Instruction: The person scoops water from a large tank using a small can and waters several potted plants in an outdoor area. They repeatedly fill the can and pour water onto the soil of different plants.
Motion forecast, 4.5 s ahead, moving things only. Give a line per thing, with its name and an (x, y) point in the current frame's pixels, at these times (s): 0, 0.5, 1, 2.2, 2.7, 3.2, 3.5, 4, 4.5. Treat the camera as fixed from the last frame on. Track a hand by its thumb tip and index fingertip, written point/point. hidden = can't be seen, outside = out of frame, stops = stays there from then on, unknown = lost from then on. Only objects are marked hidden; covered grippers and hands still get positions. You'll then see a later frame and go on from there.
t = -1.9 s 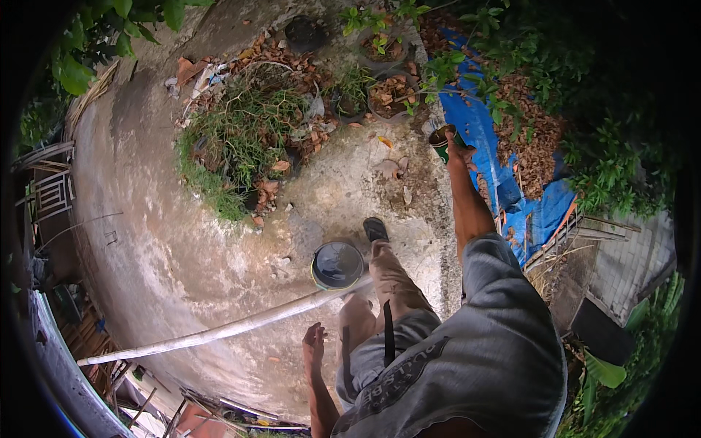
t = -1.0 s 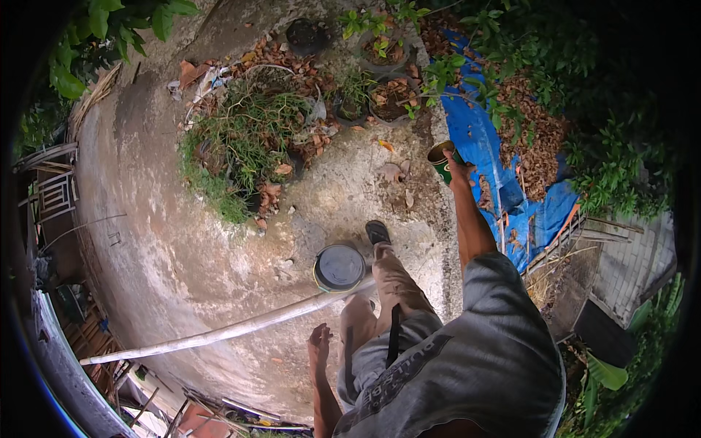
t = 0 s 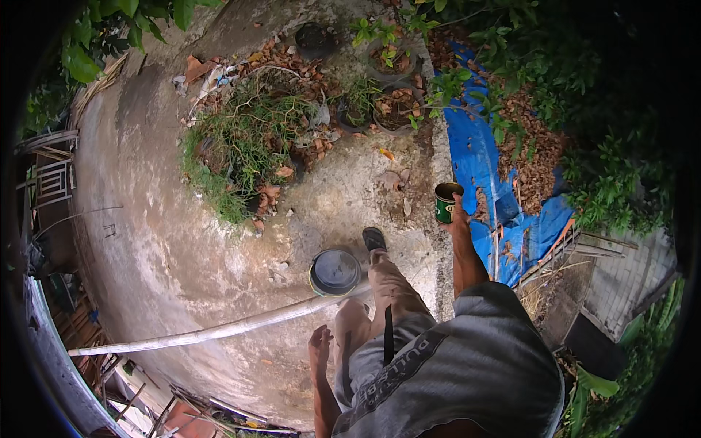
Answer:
small green tin can: (448, 203) (442, 151) (447, 142) (335, 265) (338, 268) (325, 278) (308, 271) (396, 253) (431, 248)
left hand: (326, 331)/(326, 327) (328, 333)/(326, 329) (333, 337)/(332, 333) (348, 344)/(334, 341) (345, 342)/(332, 339) (347, 341)/(332, 338) (330, 350)/(325, 346) (298, 366)/(298, 363) (301, 344)/(297, 339)
right hand: (456, 193)/(453, 202) (444, 133)/(473, 159) (463, 136)/(453, 145) (337, 277)/(334, 259) (339, 273)/(340, 257) (334, 282)/(330, 273) (322, 280)/(317, 272) (404, 269)/(407, 254) (437, 250)/(441, 250)

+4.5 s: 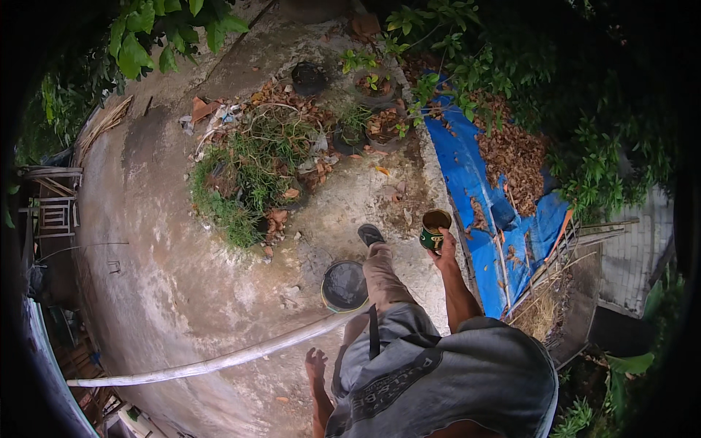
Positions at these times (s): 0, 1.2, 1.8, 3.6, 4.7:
small green tin can: (435, 230) (423, 172) (406, 109) (429, 139) (360, 288)
left hand: (320, 352)/(314, 349) (322, 288)/(319, 287) (342, 321)/(340, 321) (341, 318)/(340, 318) (370, 356)/(359, 351)
right hand: (441, 228)/(445, 232) (427, 157)/(436, 176) (413, 98)/(431, 117) (436, 137)/(464, 131) (364, 297)/(358, 276)

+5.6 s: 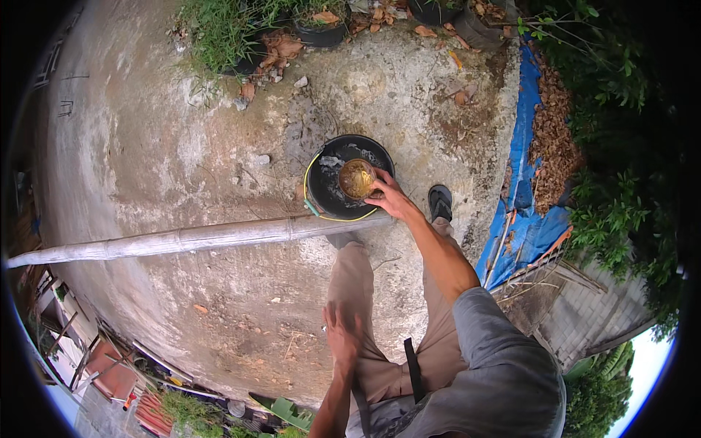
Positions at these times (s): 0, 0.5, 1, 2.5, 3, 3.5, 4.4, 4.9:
small green tin can: (358, 180) (503, 168) (470, 312) (513, 258) (584, 40) (541, 27) (398, 123) (360, 175)
left hand: (357, 317)/(340, 303) (309, 314)/(304, 302) (243, 317)/(242, 312) (279, 289)/(275, 276) (309, 320)/(306, 310) (328, 318)/(326, 309) (284, 341)/(292, 332) (367, 323)/(336, 312)
right hand: (371, 186)/(372, 171) (517, 204)/(513, 178) (466, 322)/(471, 319) (537, 238)/(514, 244) (600, 35)/(576, 48) outside/(528, 14) (419, 153)/(459, 100) (361, 194)/(363, 162)

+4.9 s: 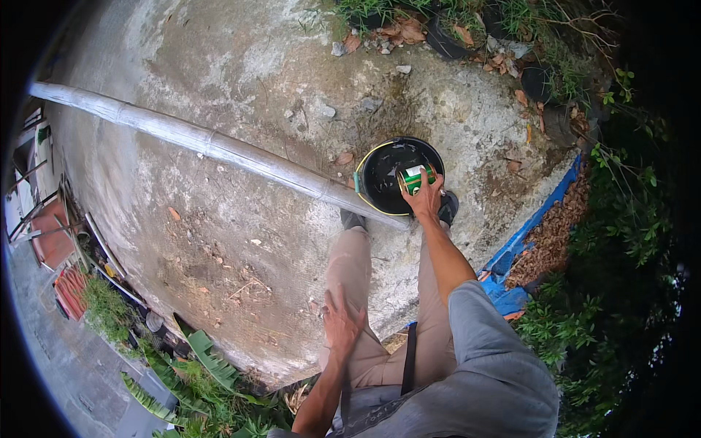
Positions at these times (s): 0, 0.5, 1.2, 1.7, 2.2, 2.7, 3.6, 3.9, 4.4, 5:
small green tin can: (415, 178) (393, 171) (400, 204) (248, 308) (289, 245) (324, 250) (391, 194) (415, 211) (604, 126) (554, 274)
left hand: (362, 308)/(338, 286) (366, 304)/(344, 283) (360, 293)/(350, 266) (224, 350)/(219, 269) (276, 285)/(260, 223) (326, 271)/(296, 207) (303, 202)/(318, 144) (297, 118)/(333, 122) outside/(392, 16) (265, 274)/(260, 258)
right hand: (407, 194)/(424, 169) (396, 178)/(409, 164) (437, 224)/(423, 164) (297, 337)/(280, 267) (256, 378)/(233, 275) (311, 275)/(306, 257) (439, 268)/(451, 144) (475, 268)/(480, 143) (663, 209)/(604, 123) (551, 297)/(551, 280)

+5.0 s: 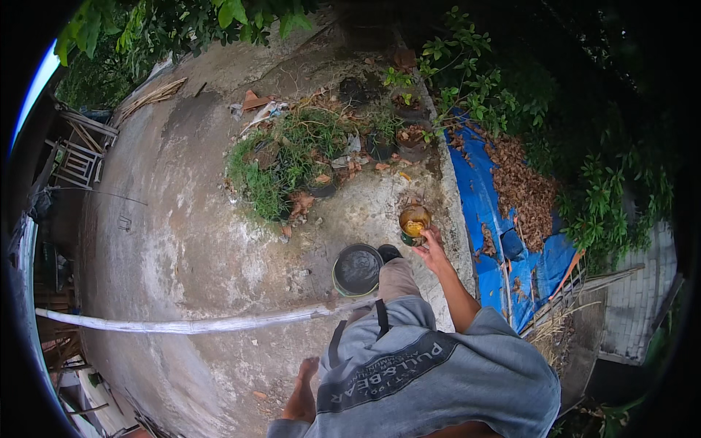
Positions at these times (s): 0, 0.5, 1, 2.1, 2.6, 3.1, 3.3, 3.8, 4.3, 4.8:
small green tin can: (414, 224) (436, 280) (404, 26) (413, 143) (404, 127) (403, 244) (381, 264) (356, 271) (352, 267) (347, 239)
left hand: (318, 358)/(313, 355) (305, 320)/(304, 321) (315, 296)/(315, 295) (316, 328)/(316, 328) (323, 316)/(324, 317) (326, 317)/(335, 321) (333, 328)/(341, 332) (338, 375)/(350, 384) (338, 301)/(338, 300) (331, 244)/(332, 233)
right hand: (421, 233)/(426, 226) (438, 267)/(447, 281) (408, 16)/(411, 34) (415, 128)/(433, 147) (408, 112)/(414, 130) (401, 245)/(421, 240) (379, 276)/(386, 252) (359, 284)/(355, 266) (360, 268)/(358, 259) (359, 242)/(359, 227)

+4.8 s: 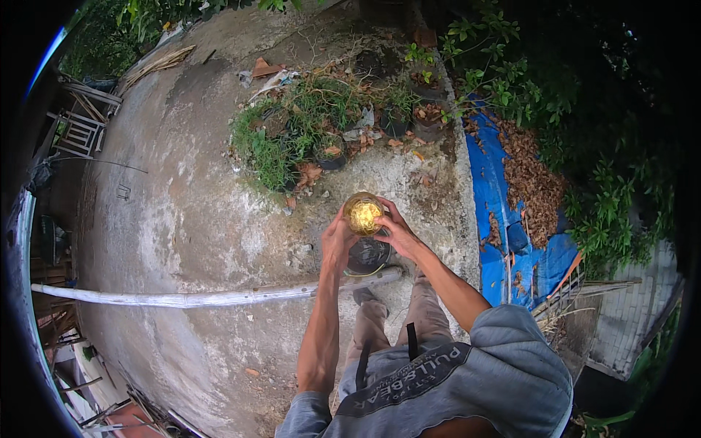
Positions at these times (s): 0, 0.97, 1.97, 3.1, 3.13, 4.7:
small green tin can: (364, 215) (456, 302) outside (443, 71) (436, 56) (364, 245)
left hand: (345, 219)/(347, 207) (294, 353)/(294, 355) (332, 280)/(330, 281) (330, 274)/(328, 276) (330, 273)/(328, 274) (350, 346)/(352, 348)
right hand: (377, 218)/(376, 202) (462, 302)/(466, 301) outside/(440, 2) (446, 57)/(463, 75) (443, 45)/(461, 63) (372, 253)/(359, 243)

